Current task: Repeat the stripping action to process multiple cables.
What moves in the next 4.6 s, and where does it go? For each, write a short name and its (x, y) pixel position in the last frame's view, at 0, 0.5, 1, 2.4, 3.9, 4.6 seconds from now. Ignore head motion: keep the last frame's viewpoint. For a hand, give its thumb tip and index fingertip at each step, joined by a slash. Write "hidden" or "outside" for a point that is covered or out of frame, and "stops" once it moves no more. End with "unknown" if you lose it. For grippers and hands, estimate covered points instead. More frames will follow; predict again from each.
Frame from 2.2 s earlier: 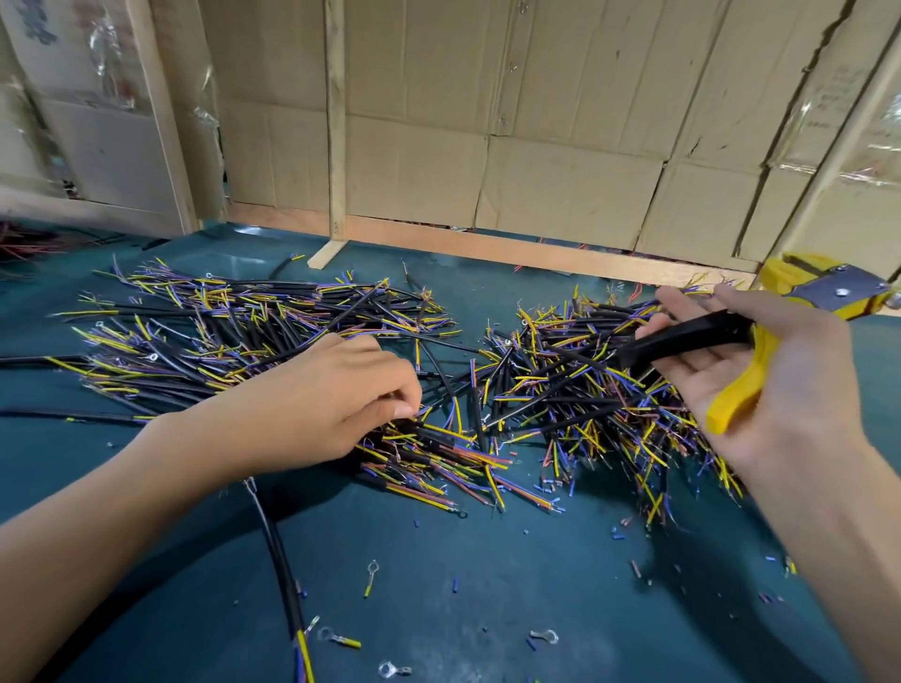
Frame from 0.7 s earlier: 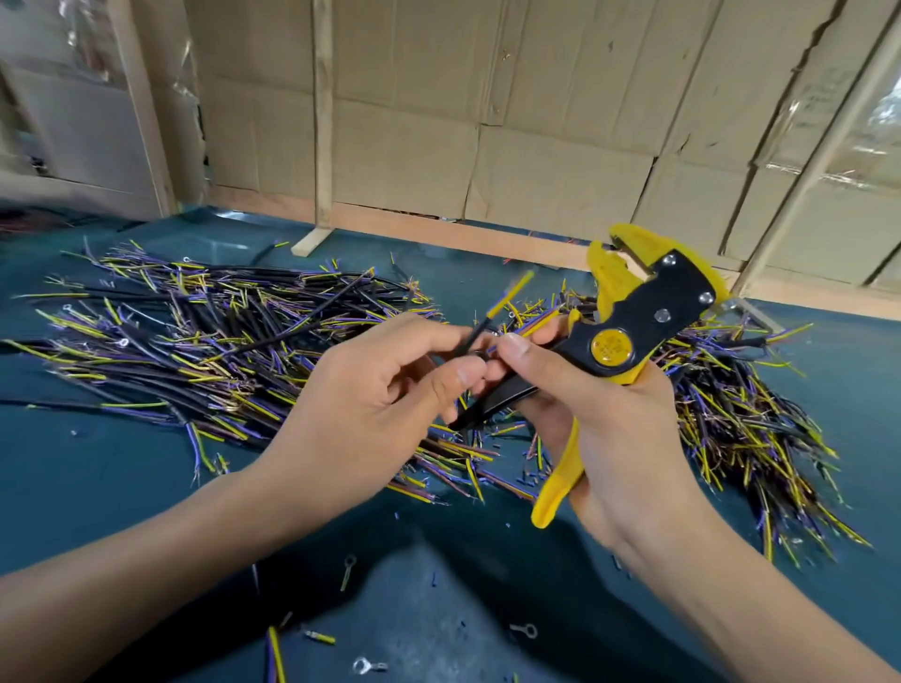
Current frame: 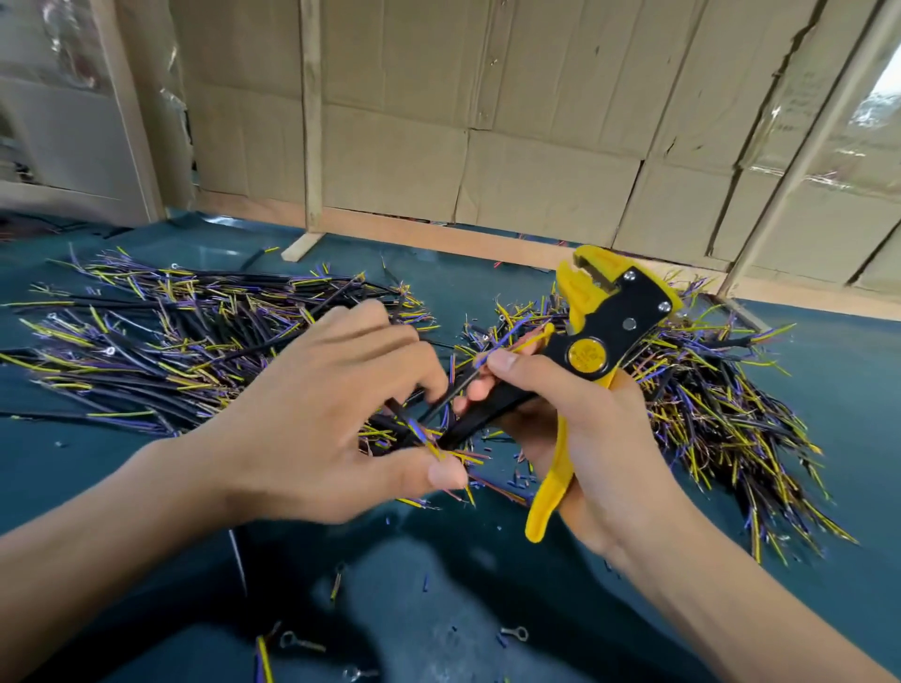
yellow and black wire stripper: (587, 353) (572, 360) (553, 373) (549, 380) (509, 385) (519, 379)
short black three-core cable: (448, 394) (437, 387) (424, 383) (357, 399) (277, 479) (266, 471)
left hand: (473, 449)/(434, 410) (445, 395)/(431, 423) (441, 385)/(439, 395) (415, 390)/(417, 389) (356, 319)/(362, 303) (357, 311)/(364, 291)
right hand: (484, 369)/(483, 369) (476, 372)/(475, 378) (460, 391)/(455, 398) (460, 422)/(471, 373) (457, 425)/(424, 444) (455, 440)/(434, 437)

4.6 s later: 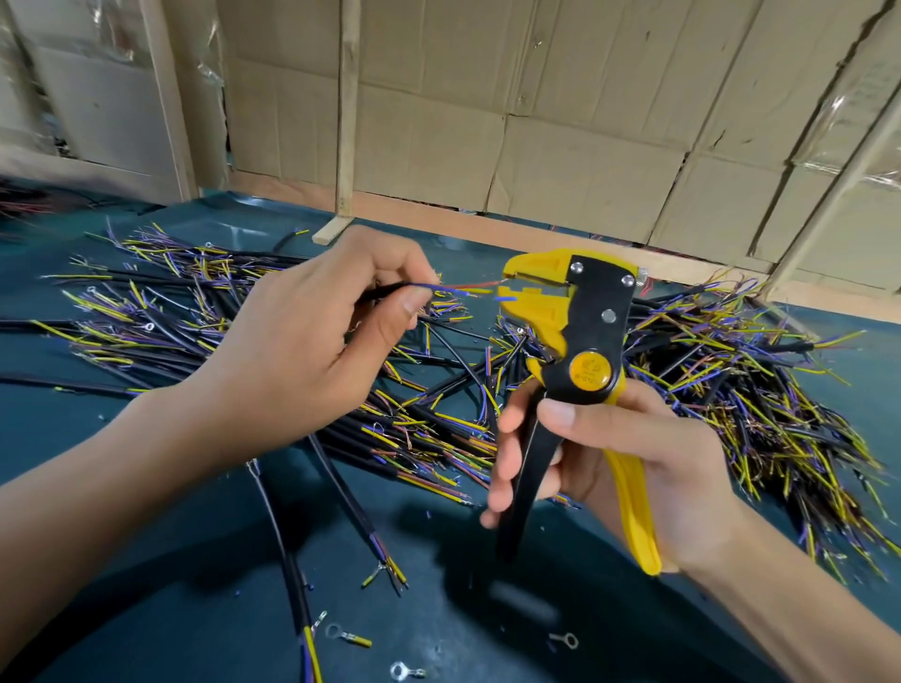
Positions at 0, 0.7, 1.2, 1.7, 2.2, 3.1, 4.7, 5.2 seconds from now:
yellow and black wire stripper: (588, 369) (578, 381) (572, 385) (574, 385) (561, 391) (593, 365) hidden (726, 290)
short black three-core cable: (318, 451) (320, 451) (320, 453) (320, 456) (334, 476) (345, 488) hidden hidden
left hand: (415, 290)/(422, 269) (408, 282)/(426, 262) (404, 275)/(427, 270) (414, 278)/(435, 267) (437, 307)/(454, 300) (455, 318)/(451, 285) (475, 437)/(480, 430) (529, 372)/(536, 370)
right hand: (520, 429)/(491, 425) (516, 444)/(485, 440) (516, 439)/(484, 444) (517, 441)/(486, 440) (500, 445)/(481, 453) (532, 378)/(483, 381) unknown

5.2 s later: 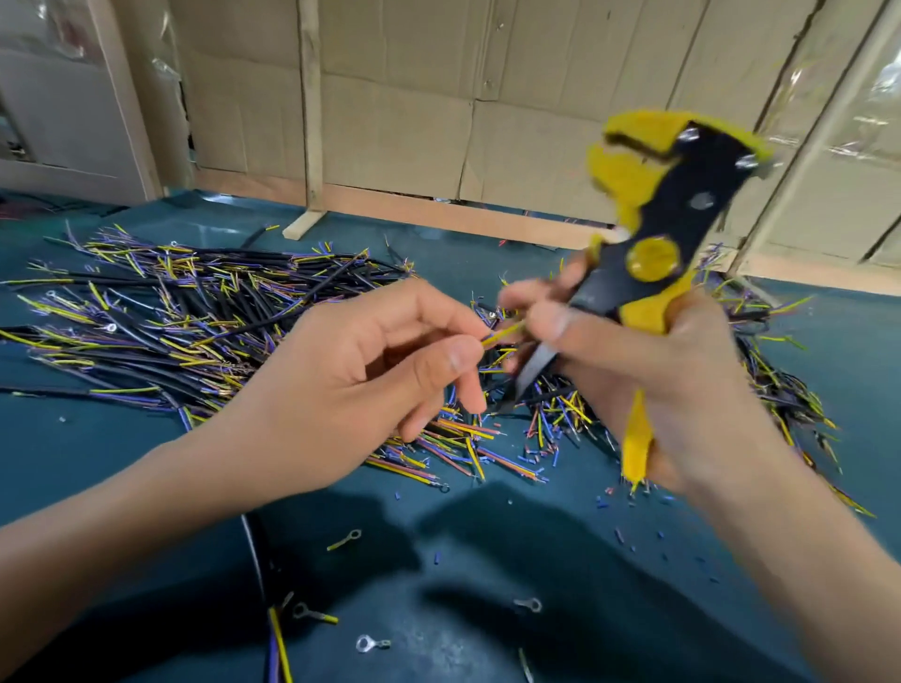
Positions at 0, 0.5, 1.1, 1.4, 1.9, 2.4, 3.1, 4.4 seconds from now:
yellow and black wire stripper: (652, 259) (664, 270) (618, 282) (526, 341) (663, 285) (652, 289) (586, 301) (578, 318)
short black three-core cable: (486, 344) (455, 363) (427, 269) (417, 267) (485, 382) (430, 452) (404, 417) (403, 437)
left hand: (473, 349)/(482, 348) (453, 388)/(478, 396) (435, 296)/(484, 305) (430, 302)/(474, 309) (460, 418)/(517, 397) (489, 401)/(505, 377) (477, 353)/(484, 319) (453, 362)/(453, 351)
right hand: (516, 354)/(560, 289) (542, 310)/(572, 281) (512, 329)/(532, 309) (441, 426)/(454, 388) (553, 315)/(577, 289) (536, 325)/(552, 293) (490, 351)/(500, 319) (476, 371)/(492, 344)

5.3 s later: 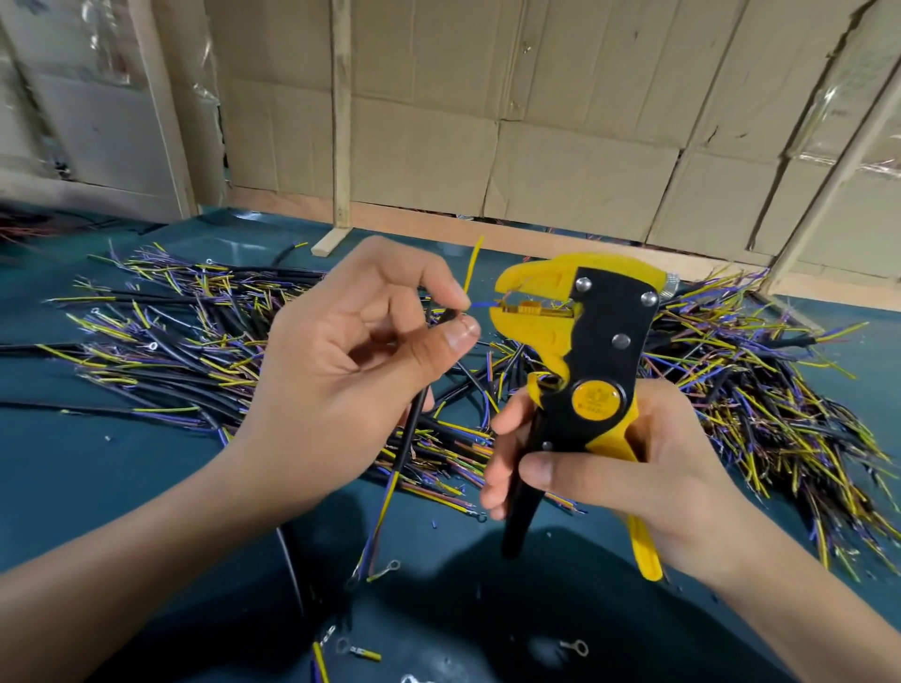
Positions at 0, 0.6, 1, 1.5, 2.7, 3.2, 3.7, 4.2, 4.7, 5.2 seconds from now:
yellow and black wire stripper: (594, 394) (596, 401) (594, 409) (603, 404) (591, 410) (609, 405) (629, 400) (672, 330) (688, 314) (866, 298)
short black three-core cable: (410, 427) (397, 438) (394, 440) (409, 438) (436, 320) (456, 316) (472, 327) (468, 360) (544, 356) (664, 317)
left hand: (462, 323)/(451, 299) (469, 334)/(463, 312) (465, 334)/(459, 311) (479, 342)/(457, 315) (451, 316)/(457, 287) (487, 341)/(434, 311) (481, 344)/(438, 327) (480, 363)/(470, 335) (504, 374)/(493, 308) (548, 497)/(561, 478)
right hand: (507, 465)/(504, 421) (515, 481)/(505, 440) (527, 478)/(524, 436) (541, 502)/(543, 494) (544, 471)/(516, 457) unknown

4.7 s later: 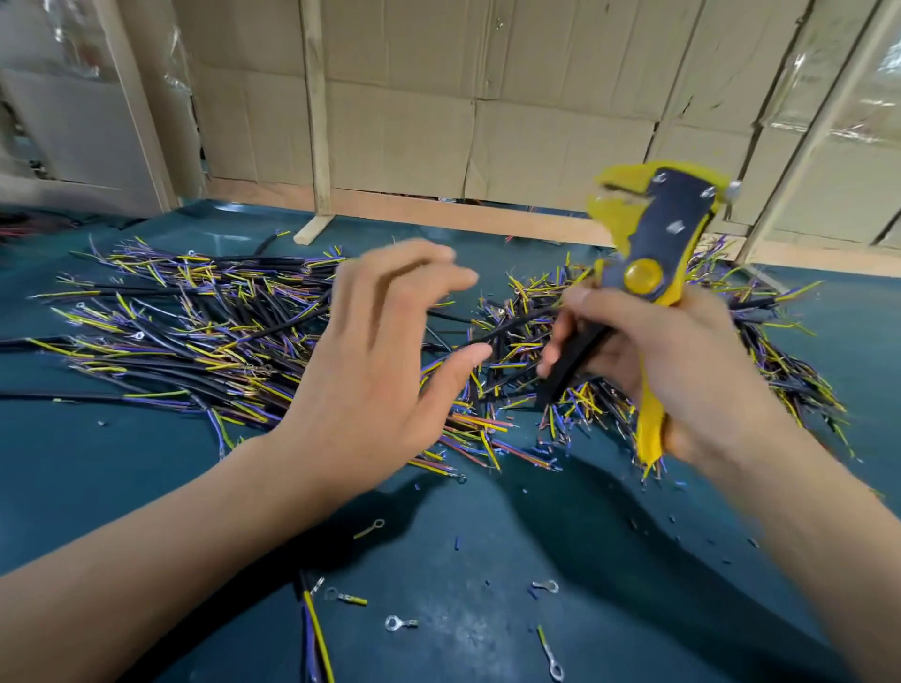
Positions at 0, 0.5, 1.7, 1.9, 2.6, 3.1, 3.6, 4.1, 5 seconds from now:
yellow and black wire stripper: (645, 276) (816, 256) (628, 293) (631, 294) (614, 312) (597, 324) (565, 339) (554, 353) (550, 358)
short black three-core cable: (514, 324) (632, 284) hidden hidden hidden hidden hidden hidden hidden
short black three-core cable: hidden hidden (524, 421) (509, 443) (467, 451) (418, 417) (409, 415) (372, 304) (363, 306)
left hand: (476, 343)/(462, 279) (523, 456)/(538, 440) (503, 338)/(506, 296) (505, 360)/(510, 329) (491, 372)/(496, 358) (467, 336)/(475, 327) (446, 321)/(452, 328) (422, 291)/(416, 289) (397, 281)/(402, 276)
right hand: (565, 302)/(570, 314) (721, 248)/(719, 250) (520, 335)/(550, 331) (524, 331)/(549, 323) (515, 354)/(536, 333) (504, 358)/(525, 340) (484, 380)/(493, 365) (480, 403)/(476, 407) (488, 409)/(482, 417)

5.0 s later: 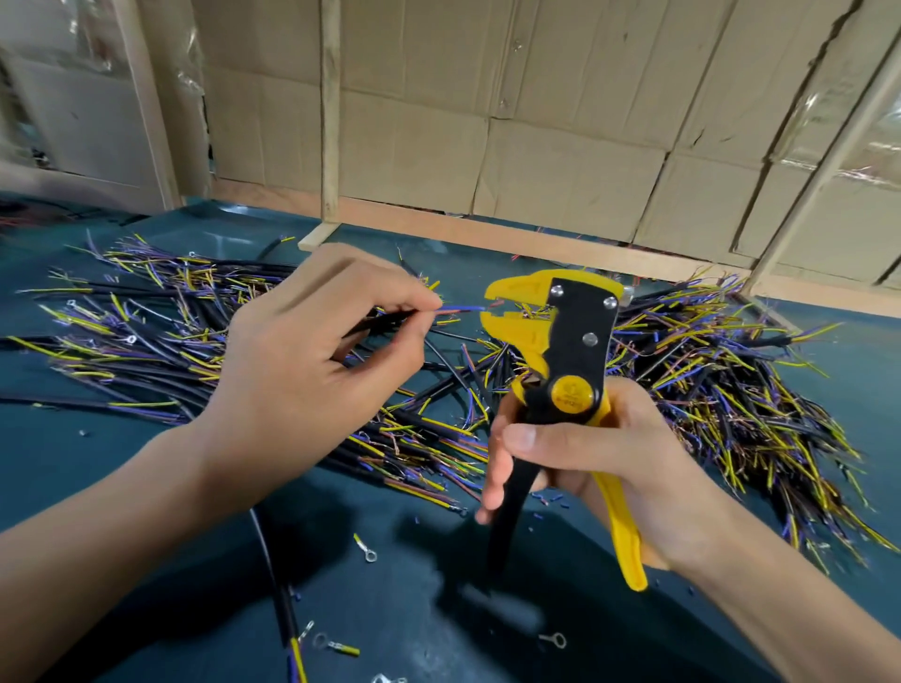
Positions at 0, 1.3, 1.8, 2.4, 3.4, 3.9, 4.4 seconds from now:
yellow and black wire stripper: (570, 391) (579, 370) (652, 332) (852, 295) (668, 354) (647, 349) (603, 372)
short black three-core cable: (373, 324) (446, 357) (521, 294) hidden hidden hidden hidden
short black three-core cable: hidden hidden hidden hidden (490, 373) (491, 344) (415, 412)
left hand: (411, 300)/(417, 295) (413, 297)/(396, 267) (432, 366)/(441, 342) (433, 422)/(453, 414) (476, 377)/(501, 373) (489, 332)/(504, 365) (460, 319)/(467, 354)
right hand: (503, 444)/(494, 450) (499, 399)/(477, 407) (563, 356)/(552, 339) (762, 261)/(769, 280) (544, 372)/(588, 351) (530, 370)/(567, 353) (496, 394)/(523, 385)

